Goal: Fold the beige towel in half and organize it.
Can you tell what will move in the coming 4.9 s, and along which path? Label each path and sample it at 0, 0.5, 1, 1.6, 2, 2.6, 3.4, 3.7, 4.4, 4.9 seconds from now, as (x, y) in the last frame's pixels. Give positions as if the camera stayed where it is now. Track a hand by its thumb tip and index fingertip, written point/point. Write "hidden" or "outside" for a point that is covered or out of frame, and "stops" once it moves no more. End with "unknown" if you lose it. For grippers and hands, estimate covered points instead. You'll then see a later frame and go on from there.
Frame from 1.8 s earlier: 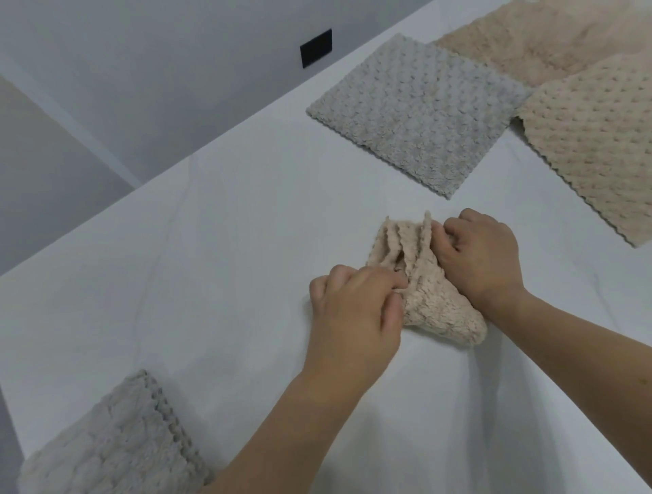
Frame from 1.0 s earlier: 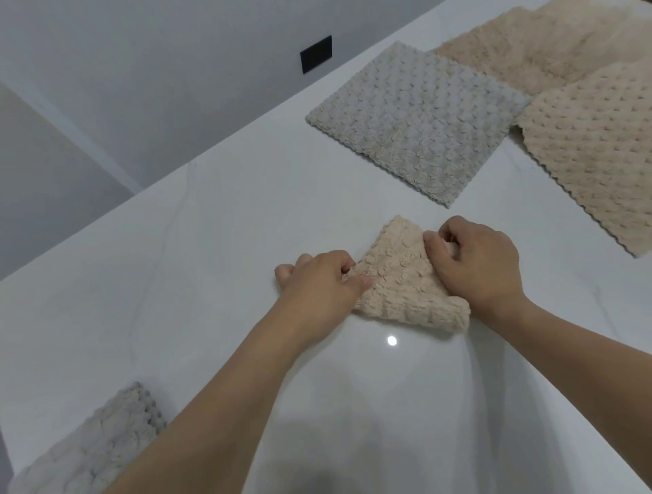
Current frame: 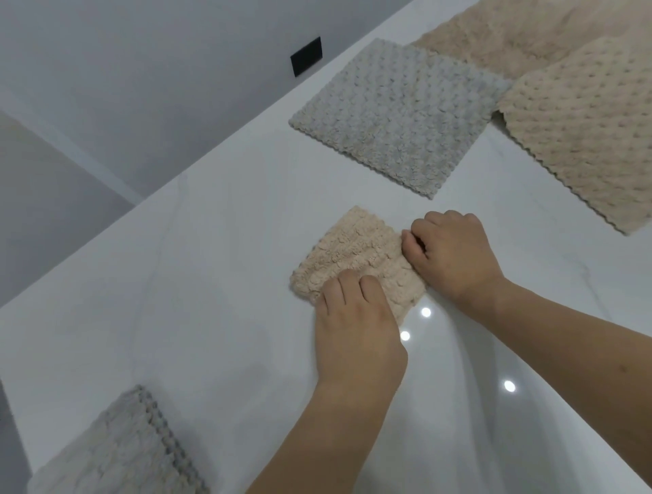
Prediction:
beige textured towel: (359, 269) (360, 266) (363, 278) (365, 273) (377, 288) (361, 273) (157, 274) (149, 228) (201, 175) (288, 239)
left hand: (365, 327)/(365, 307) (386, 319)/(367, 282) (373, 313)/(372, 293) (403, 341)/(374, 301) (357, 262)/(339, 263) (344, 269)/(328, 241) (122, 219)/(110, 242) (138, 172)/(119, 185) (231, 133)/(225, 130) (327, 209)/(323, 200)
right hand: (411, 228)/(430, 251) (411, 227)/(431, 250) (411, 227)/(431, 251) (392, 232)/(422, 257) (394, 233)/(426, 257) (400, 216)/(404, 254) (194, 234)/(211, 245) (185, 199)/(199, 215) (224, 176)/(232, 195) (304, 261)/(308, 288)

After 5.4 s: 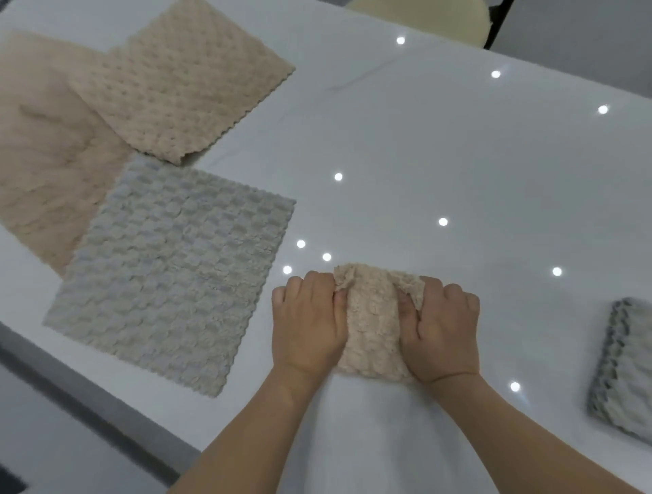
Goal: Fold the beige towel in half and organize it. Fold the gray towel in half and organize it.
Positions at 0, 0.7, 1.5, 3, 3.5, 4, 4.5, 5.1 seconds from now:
beige textured towel: (375, 322) (388, 311) (369, 420) hidden hidden hidden (401, 452) (401, 452)
gray textured towel: (175, 270) (175, 270) (175, 270) (175, 270) (175, 270) (175, 272) (199, 290) (330, 149)
left hand: (334, 287)/(330, 298) (336, 289)/(334, 299) (331, 416)/(314, 434) (207, 222)/(215, 188) (208, 222)/(217, 182) (209, 224)/(217, 182) (226, 231)/(221, 228) (261, 138)/(269, 118)
right hand: (408, 290)/(413, 293) (411, 288)/(424, 282) (413, 451)/(421, 451) (264, 225)/(286, 198) (267, 226)/(286, 203) (266, 232)/(273, 226) (311, 237)/(301, 235) (486, 191)/(517, 121)

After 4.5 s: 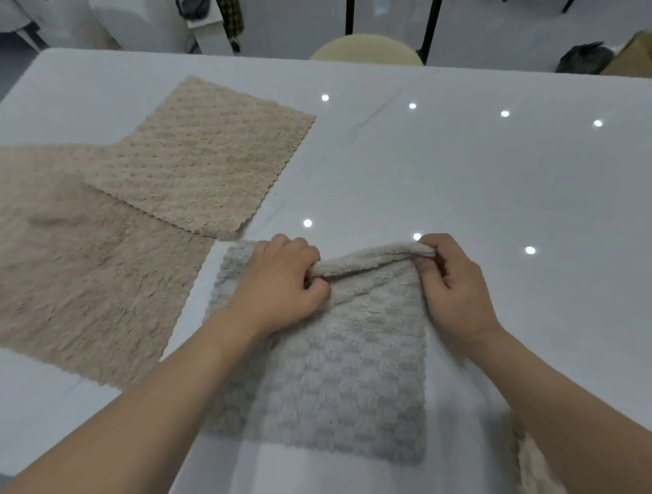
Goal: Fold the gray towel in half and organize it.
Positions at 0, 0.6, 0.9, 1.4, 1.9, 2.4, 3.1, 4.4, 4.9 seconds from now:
gray textured towel: (321, 346) (553, 124) (466, 276) (473, 246) (458, 239) (456, 237) (447, 239) (431, 237) (483, 202)
left hand: (318, 278)/(306, 278) (387, 159)/(394, 139) (455, 368)/(431, 346) (409, 219)/(397, 214) (397, 208)/(390, 207) (384, 193)/(372, 201) (390, 265)/(379, 220) (354, 255)/(381, 233) (463, 165)/(459, 173)
right hand: (420, 252)/(411, 253) (622, 146)/(638, 80) (560, 316)/(548, 316) (537, 206)/(536, 202) (540, 203)/(541, 196) (540, 203)/(536, 201) (538, 208)/(533, 204) (464, 242)/(473, 200) (529, 214)/(520, 194)

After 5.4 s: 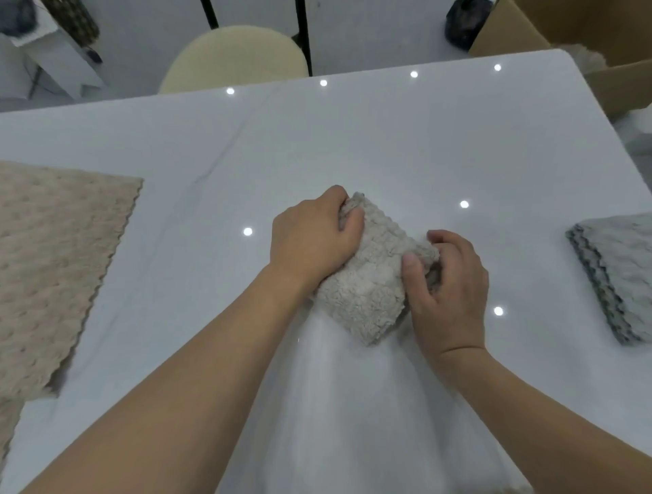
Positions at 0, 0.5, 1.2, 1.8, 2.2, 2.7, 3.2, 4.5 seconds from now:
gray textured towel: (372, 270) (369, 266) (365, 265) (356, 267) (355, 266) (357, 263) (354, 266) (352, 276)
left hand: (355, 201)/(340, 213) (378, 191)/(339, 206) (320, 244)/(319, 231) (320, 245)/(315, 236) (317, 241)/(313, 243) (340, 235)/(325, 252) (318, 236)/(305, 241) (305, 271)/(278, 276)
right hand: (418, 254)/(421, 266) (416, 257)/(423, 275) (429, 237)/(420, 265) (385, 198)/(393, 225) (383, 195)/(393, 224) (385, 196)/(394, 223) (382, 198)/(392, 222) (364, 207)/(375, 221)

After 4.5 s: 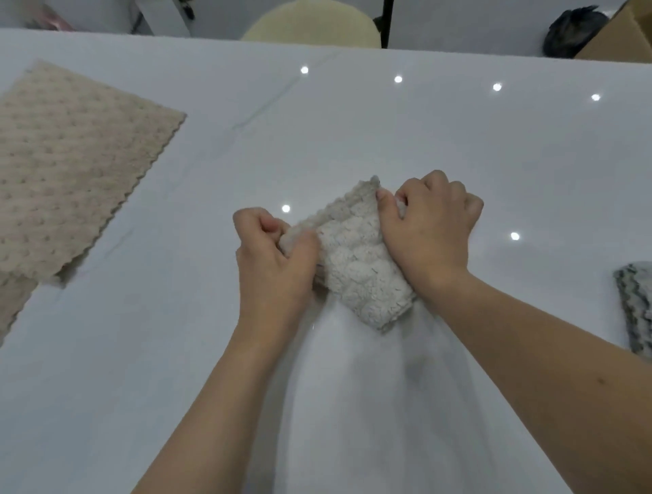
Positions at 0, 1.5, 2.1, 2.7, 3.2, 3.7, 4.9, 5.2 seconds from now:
gray textured towel: (354, 253) (357, 251) (360, 247) (366, 259) (356, 250) (335, 223) (418, 207) (398, 186)
left hand: (305, 231)/(277, 228) (371, 362)/(356, 283) (400, 320)/(354, 267) (325, 216)/(321, 244) (317, 213)/(317, 234) (292, 215)/(291, 235) (528, 210)/(488, 199) (488, 183)/(486, 190)
right hand: (389, 187)/(398, 207) (393, 184)/(399, 208) (403, 184)/(402, 206) (403, 186)/(404, 223) (386, 185)/(397, 226) (391, 232)/(386, 220) (467, 75)/(493, 87) (427, 46)/(422, 80)

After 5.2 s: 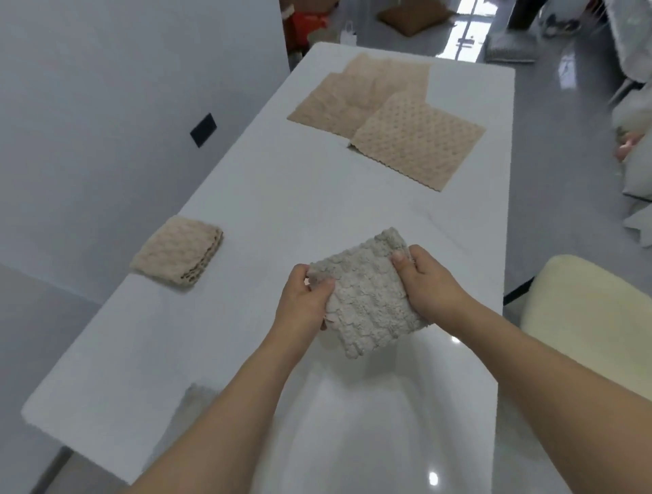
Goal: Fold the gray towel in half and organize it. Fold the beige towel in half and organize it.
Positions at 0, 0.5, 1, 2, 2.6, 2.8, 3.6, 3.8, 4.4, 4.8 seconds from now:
gray textured towel: (367, 292) (415, 310) (441, 333) (437, 323) stops
beige dimpled towel: (418, 140) (418, 140) (418, 140) (418, 140) (418, 140) (418, 140) (364, 151) (334, 115) (415, 199) (433, 190)
left hand: (329, 280)/(326, 281) (386, 310)/(376, 314) (410, 342)/(412, 348) (397, 244)/(367, 242) (366, 185)/(354, 189) (382, 174)/(386, 179) (327, 136)/(325, 140) (325, 110)/(321, 103) (452, 196)/(456, 205) (448, 187)/(447, 196)
right hand: (395, 248)/(401, 271) (420, 262)/(433, 278) (435, 289)/(449, 295) (441, 208)/(423, 198) (401, 144)/(387, 142) (393, 137)/(374, 135) (333, 101)/(336, 94) (323, 70)/(322, 73) (440, 160)/(442, 170) (435, 152)/(433, 159)

